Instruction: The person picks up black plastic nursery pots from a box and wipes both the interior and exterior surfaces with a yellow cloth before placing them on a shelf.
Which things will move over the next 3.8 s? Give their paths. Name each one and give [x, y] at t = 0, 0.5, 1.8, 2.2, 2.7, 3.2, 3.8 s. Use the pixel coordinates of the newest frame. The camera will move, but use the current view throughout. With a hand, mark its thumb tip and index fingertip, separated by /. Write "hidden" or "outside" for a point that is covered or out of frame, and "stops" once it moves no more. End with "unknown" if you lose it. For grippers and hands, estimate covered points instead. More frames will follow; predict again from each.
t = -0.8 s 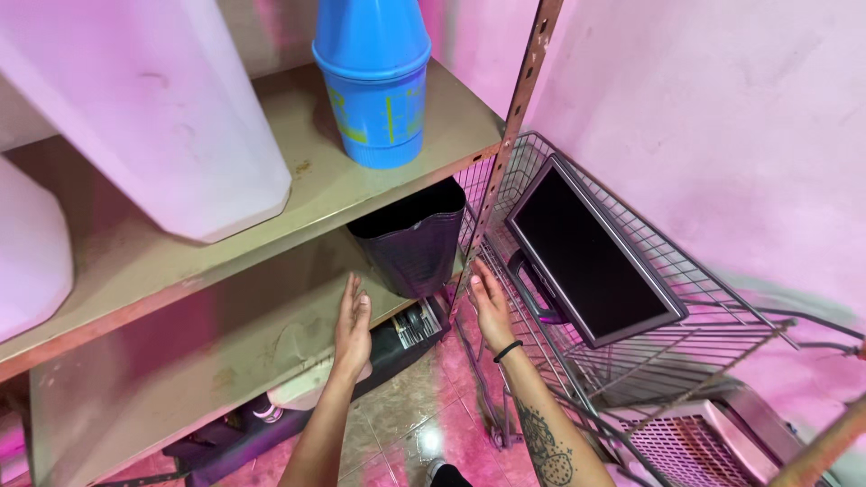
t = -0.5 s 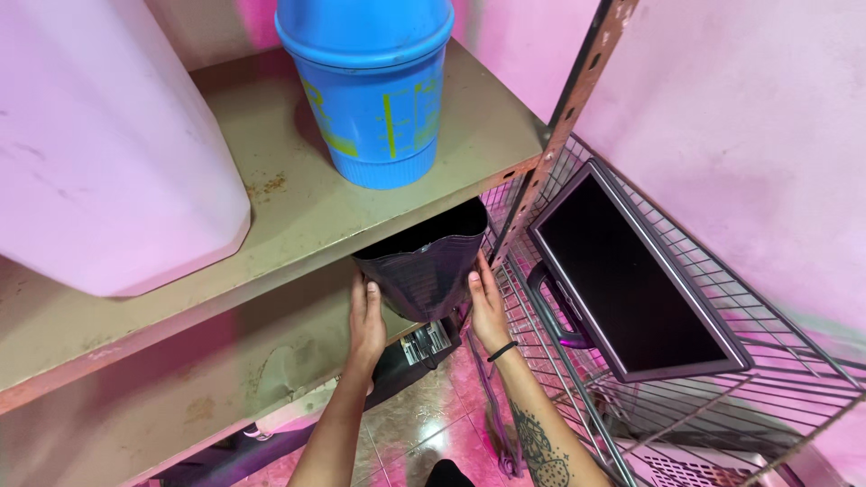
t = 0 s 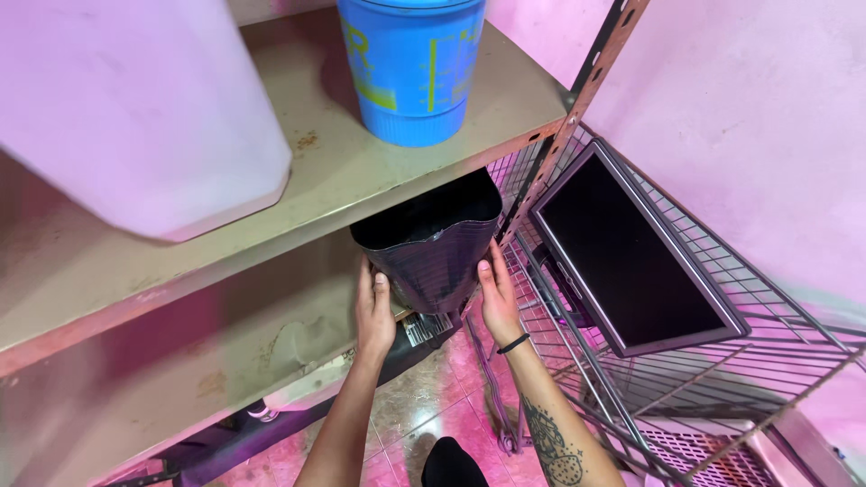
black plastic nursery pot: [430, 249] [293, 471] hidden hidden hidden hidden hidden
left hand: [379, 273]/[363, 249] outside/[206, 477] unknown
right hand: [484, 262]/[490, 236] [392, 469]/[405, 410] unknown

